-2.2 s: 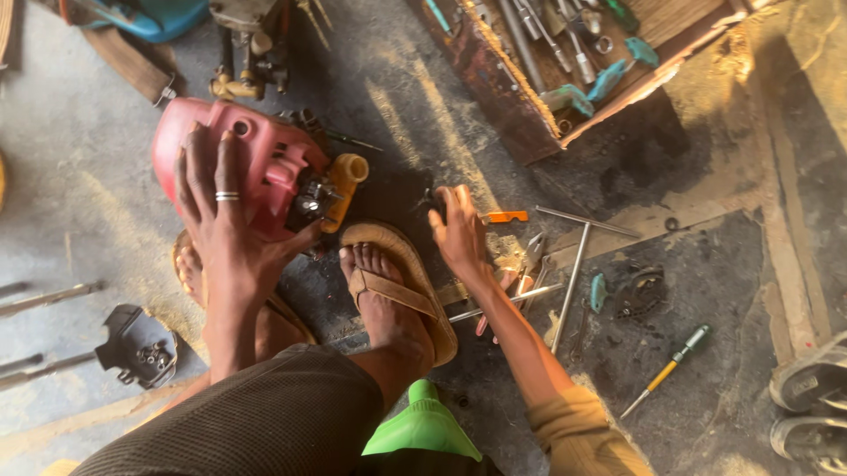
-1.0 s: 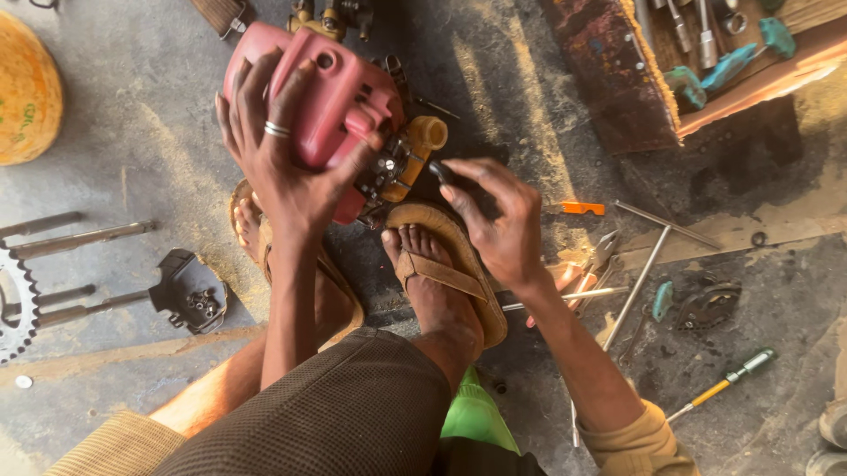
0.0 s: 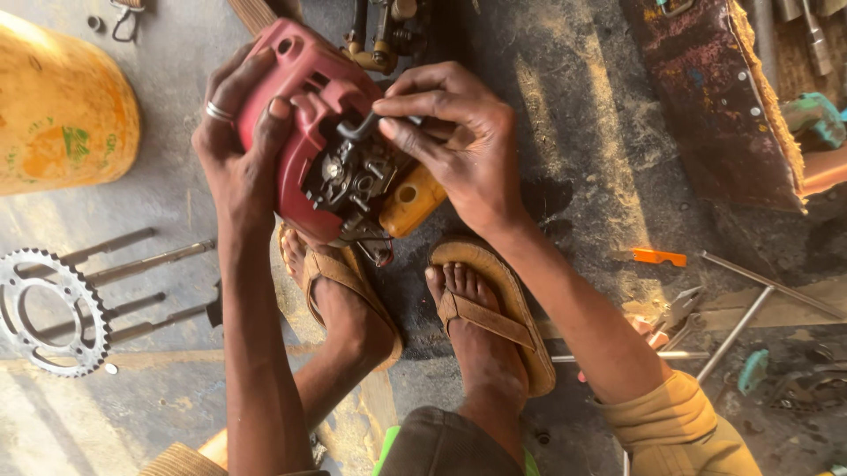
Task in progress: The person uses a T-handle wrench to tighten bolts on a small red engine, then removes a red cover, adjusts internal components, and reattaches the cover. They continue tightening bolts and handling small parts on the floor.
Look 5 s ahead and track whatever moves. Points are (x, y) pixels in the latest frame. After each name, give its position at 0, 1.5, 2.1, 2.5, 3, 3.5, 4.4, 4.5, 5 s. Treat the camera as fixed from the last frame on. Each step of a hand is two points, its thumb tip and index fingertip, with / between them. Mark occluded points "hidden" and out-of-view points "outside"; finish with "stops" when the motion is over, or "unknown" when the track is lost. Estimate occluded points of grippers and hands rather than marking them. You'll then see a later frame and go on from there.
small engine with red cover: (337, 139) (338, 131) (354, 142) (358, 137) (353, 137) (357, 135) (361, 131) stops
bent black rubber hose: (360, 128) (349, 116) (386, 150) (390, 158) hidden hidden hidden hidden (500, 136)
left hand: (285, 111)/(270, 62) (294, 104)/(287, 67) (337, 140)/(316, 97) (347, 142)/(325, 97) (352, 145)/(328, 102) (400, 211)/(320, 77) (355, 157)/(309, 68) (353, 160)/(309, 75) (366, 165)/(315, 78)
right hand: (387, 124)/(383, 112) (361, 119)/(370, 110) (397, 156)/(406, 134) (398, 160)/(406, 120) (414, 137)/(376, 64) (374, 157)/(373, 75) (476, 143)/(454, 107) (504, 119)/(487, 95) (491, 143)/(502, 125)

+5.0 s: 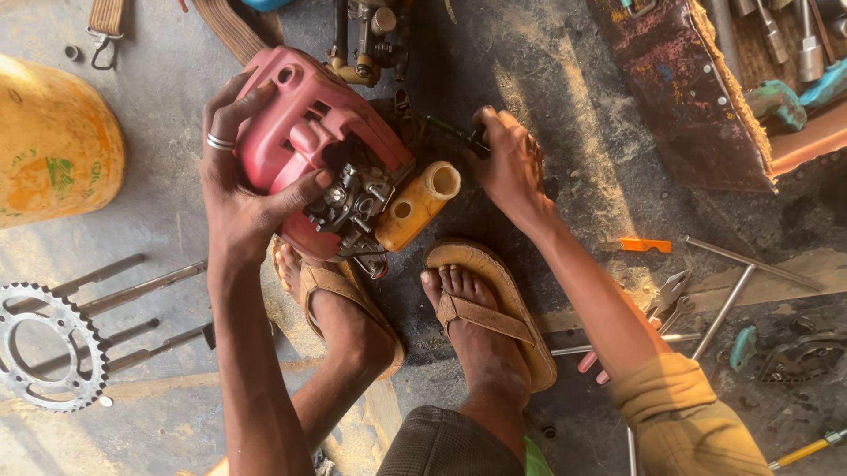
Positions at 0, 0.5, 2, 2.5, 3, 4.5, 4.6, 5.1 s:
small engine with red cover: (333, 152) (331, 152) (345, 144) (347, 136) (349, 136) (362, 140) stops
bent black rubber hose: (476, 140) (499, 178) (389, 152) (365, 117) (367, 115) (368, 142) (365, 140) hidden
left hand: (335, 182)/(281, 103) (330, 181)/(278, 97) (321, 164)/(313, 78) (323, 140)/(321, 73) (331, 133)/(333, 73) (358, 152)/(341, 89) stops
right hand: (468, 147)/(478, 129) (503, 188)/(505, 168) (414, 152)/(415, 143) (385, 126)/(396, 124) (373, 126)/(393, 134) (373, 154)/(377, 63) (371, 155)/(374, 73) (369, 150)/(373, 87)

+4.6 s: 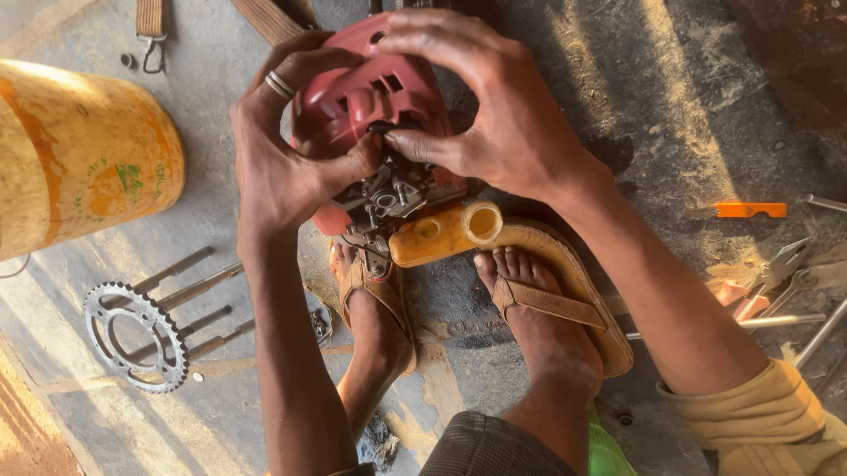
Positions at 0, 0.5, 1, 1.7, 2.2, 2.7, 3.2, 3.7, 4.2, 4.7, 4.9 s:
small engine with red cover: (377, 130) (373, 134) (372, 144) (361, 168) (375, 168) (356, 138) (377, 161) (434, 157) (429, 148) (411, 147) (407, 158)
bent black rubber hose: (383, 130) hidden hidden (407, 185) (416, 190) (406, 159) (436, 149) (467, 138) (493, 134) (500, 128) (503, 139)
left hand: (378, 143)/(349, 71) (378, 142)/(353, 71) (378, 157)/(354, 79) (373, 181)/(342, 100) (373, 182)/(341, 112) (364, 161)/(311, 110) (381, 159)/(356, 124) (433, 190)/(399, 148) (443, 203)/(402, 171) (429, 209)/(420, 202) (434, 206)/(422, 197)
right hand: (392, 145)/(382, 47) (389, 140)/(383, 65) (396, 145)/(390, 77) (442, 162)/(431, 79) (571, 236)/(571, 211) (427, 185)/(435, 81) (577, 244)/(580, 205) outside outside outside outside

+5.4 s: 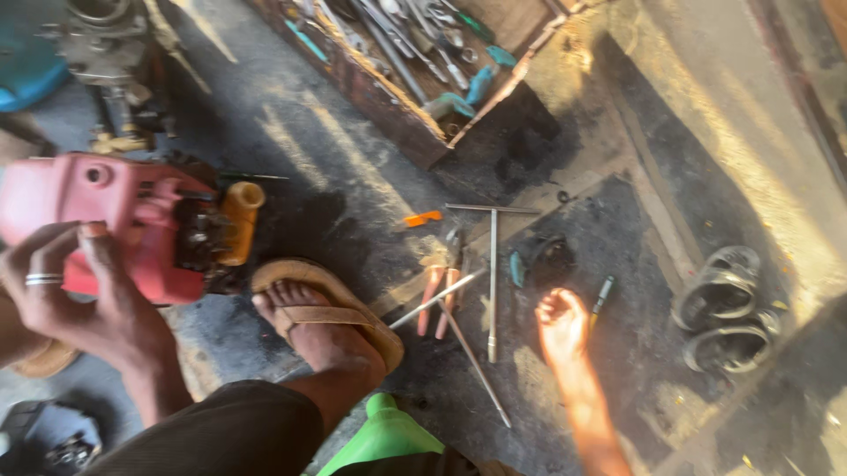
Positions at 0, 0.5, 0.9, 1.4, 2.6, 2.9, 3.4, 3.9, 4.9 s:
small engine with red cover: (122, 227) (122, 227) (122, 227) (122, 227) (122, 227) (122, 227) (121, 234) (122, 236) (87, 242)
black plastic air filter base: (551, 262) (560, 258) (464, 272) (366, 249) (281, 244) (258, 246) (255, 245) (247, 248) (258, 239)
left hand: (98, 235)/(101, 234) (84, 251)/(91, 253) (111, 248)/(104, 247) (125, 254)/(119, 252) (266, 293)/(243, 278) (262, 291)/(242, 282) (269, 290)/(242, 283) (271, 289)/(241, 285) (255, 270)/(194, 248)
right hand: (567, 288)/(560, 290) (539, 272)/(577, 254) (490, 270)/(512, 269) (389, 286)/(386, 244) (306, 241)/(306, 227) (305, 238)/(286, 220) (300, 228)/(289, 210) (289, 227)/(290, 194) (281, 253)/(278, 208)

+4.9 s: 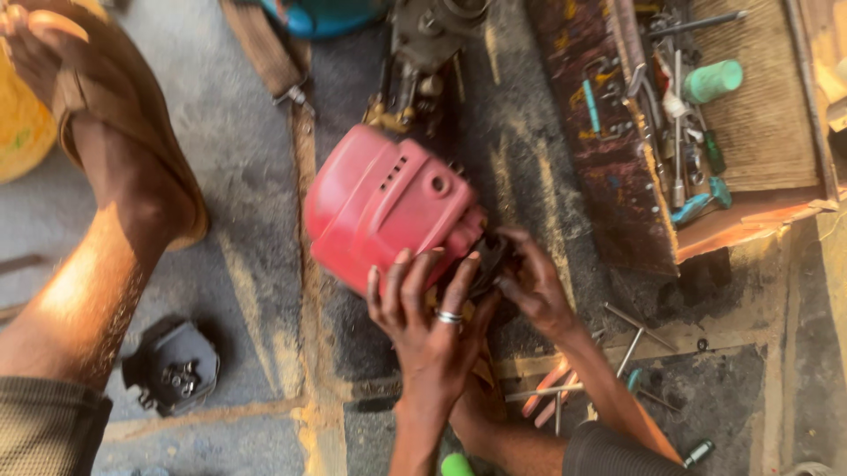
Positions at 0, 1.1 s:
black plastic air filter base: (490, 262) (462, 269)
left hand: (493, 297)/(469, 260) (480, 229)/(477, 218)
right hand: (495, 281)/(495, 232) (473, 271)/(470, 248)

